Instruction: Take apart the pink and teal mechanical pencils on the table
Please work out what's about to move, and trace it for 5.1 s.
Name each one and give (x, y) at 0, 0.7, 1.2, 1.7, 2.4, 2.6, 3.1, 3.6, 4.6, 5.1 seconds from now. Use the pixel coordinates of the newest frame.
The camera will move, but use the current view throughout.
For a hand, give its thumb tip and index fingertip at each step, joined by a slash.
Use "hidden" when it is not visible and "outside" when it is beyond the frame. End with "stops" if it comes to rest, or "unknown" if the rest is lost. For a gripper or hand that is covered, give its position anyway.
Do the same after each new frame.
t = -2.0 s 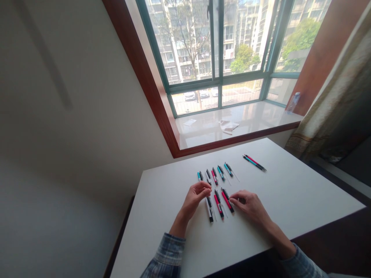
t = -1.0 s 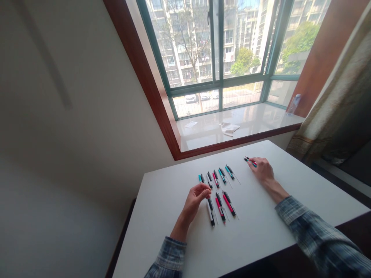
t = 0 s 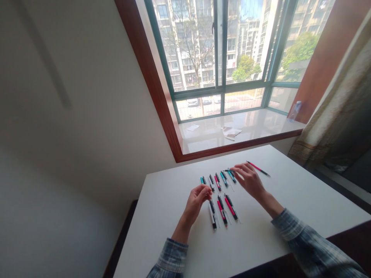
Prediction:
teal mechanical pencil: (231, 171) (209, 187) (215, 191) (214, 190) (213, 190) (211, 190) (212, 190) (211, 190) (210, 188) (203, 188)
left hand: (209, 187)/(211, 193) (209, 186)/(209, 190) (217, 193)/(216, 192) (213, 189)/(215, 198) (211, 187)/(215, 195) (210, 187)/(215, 194) (211, 186)/(215, 194) (210, 186)/(214, 194) (209, 185)/(212, 194) (204, 183)/(207, 185)
right hand: (236, 173)/(229, 170) (217, 192)/(221, 196) (223, 181)/(233, 191) (223, 180)/(232, 189) (221, 182)/(225, 190) (221, 182)/(219, 186) (221, 182)/(220, 184) (222, 182)/(219, 182) (225, 178)/(223, 178) (235, 186)/(233, 187)

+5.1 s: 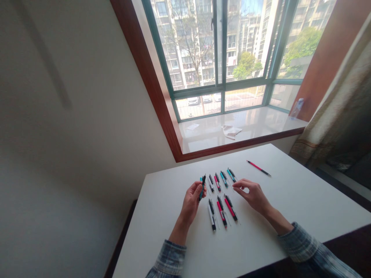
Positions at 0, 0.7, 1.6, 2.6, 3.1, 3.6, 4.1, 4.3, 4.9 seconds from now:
teal mechanical pencil: (202, 191) (206, 188) (216, 197) stops
left hand: (203, 185)/(206, 187) (207, 189)/(206, 187) (219, 198)/(217, 197) (216, 193)/(217, 197) (216, 194)/(217, 196) (216, 194)/(217, 197) (216, 193)/(217, 197) (217, 195)/(218, 197) (217, 197)/(218, 198)
right hand: (235, 188)/(233, 188) (237, 193)/(230, 186) (222, 190)/(233, 199) (224, 192)/(222, 188) (224, 192)/(222, 183) (225, 192)/(221, 185) (225, 193)/(222, 185) (225, 192)/(224, 185) (224, 193)/(222, 189)

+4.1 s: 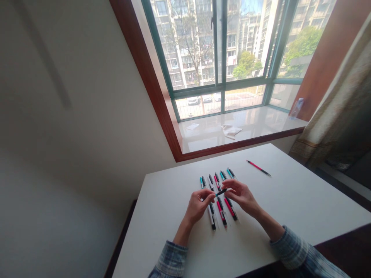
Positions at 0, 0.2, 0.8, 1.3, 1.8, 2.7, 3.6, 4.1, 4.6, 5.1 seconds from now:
teal mechanical pencil: (216, 195) (217, 196) (216, 197) (214, 196) (204, 193) (202, 189) (203, 190) (203, 194) (200, 196) (201, 199)
black pencil grip section: hidden hidden hidden (226, 188) (237, 180) (238, 194) (238, 198) (240, 198) (240, 198) (235, 199)
left hand: (216, 194)/(217, 197) (217, 195)/(218, 197) (217, 197)/(218, 198) (216, 195)/(217, 197) (205, 189)/(207, 189) (204, 187)/(203, 188) (204, 188)/(204, 188) (204, 188)/(205, 187) (202, 185)/(203, 187) (205, 187)/(206, 189)
right hand: (225, 193)/(222, 185) (225, 192)/(224, 185) (224, 193)/(222, 189) (229, 189)/(229, 180) (242, 177)/(241, 174) (235, 194)/(235, 192) (239, 195)/(235, 190) (240, 193)/(237, 189) (242, 194)/(238, 191) (241, 193)/(237, 194)

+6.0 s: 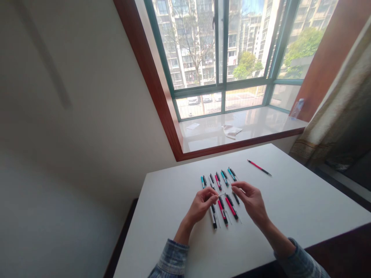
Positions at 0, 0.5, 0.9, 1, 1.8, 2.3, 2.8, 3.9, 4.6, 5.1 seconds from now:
teal mechanical pencil: (210, 202) (211, 203) (211, 203) (211, 203) (211, 204) hidden hidden (212, 207) (220, 204) (225, 197)
thin white lead tube: (221, 195) (220, 194) (220, 193) (220, 193) (220, 193) (224, 201) (246, 191) (244, 210) hidden hidden
left hand: (219, 196)/(218, 199) (218, 195)/(217, 198) (218, 194)/(217, 197) (218, 194)/(217, 197) (218, 194)/(217, 198) (222, 202)/(222, 204) (219, 196)/(222, 197) (218, 196)/(219, 194) (215, 192)/(211, 193) (217, 195)/(215, 196)
right hand: (233, 187)/(230, 186) (238, 187)/(238, 187) (237, 190)/(236, 191) (237, 189)/(236, 191) (235, 190)/(234, 192) (222, 202)/(221, 203) (244, 184)/(242, 181) (245, 207)/(241, 205) (227, 218)/(224, 204) (236, 201)/(234, 199)

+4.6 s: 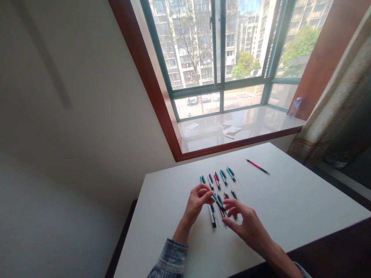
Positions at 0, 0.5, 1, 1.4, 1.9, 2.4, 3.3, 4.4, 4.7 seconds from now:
teal mechanical pencil: (219, 203) (223, 196) (224, 197) (225, 200) (233, 196) (238, 198) (237, 203) stops
left hand: (214, 191)/(210, 193) (216, 194)/(214, 195) (218, 197)/(218, 197) (219, 199)/(218, 198) (217, 197)/(217, 196) (216, 195)/(215, 196) (216, 195)/(215, 195) (223, 209)/(221, 208) (219, 200)/(220, 198)
right hand: (226, 217)/(223, 203) (235, 200)/(232, 198) (236, 198)/(232, 196) (239, 206)/(235, 204) (246, 202)/(244, 199) (246, 204)/(245, 201) (239, 214)/(240, 214) (223, 208)/(222, 209) (234, 199)/(232, 202)

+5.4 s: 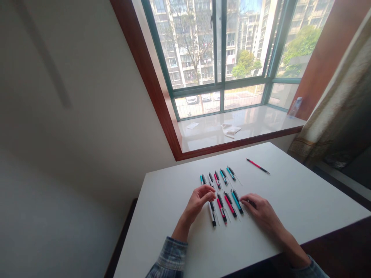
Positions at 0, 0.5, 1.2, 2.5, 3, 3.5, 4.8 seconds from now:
pink mechanical pencil: (258, 166) (258, 166) (258, 164) (219, 189) (219, 188) (219, 189) (218, 191)
right hand: (243, 201)/(240, 203) (245, 192)/(242, 193) (260, 168)/(259, 163) (225, 185)/(225, 185) (227, 181)/(227, 182) (227, 181)/(228, 180) (229, 181)/(230, 189)

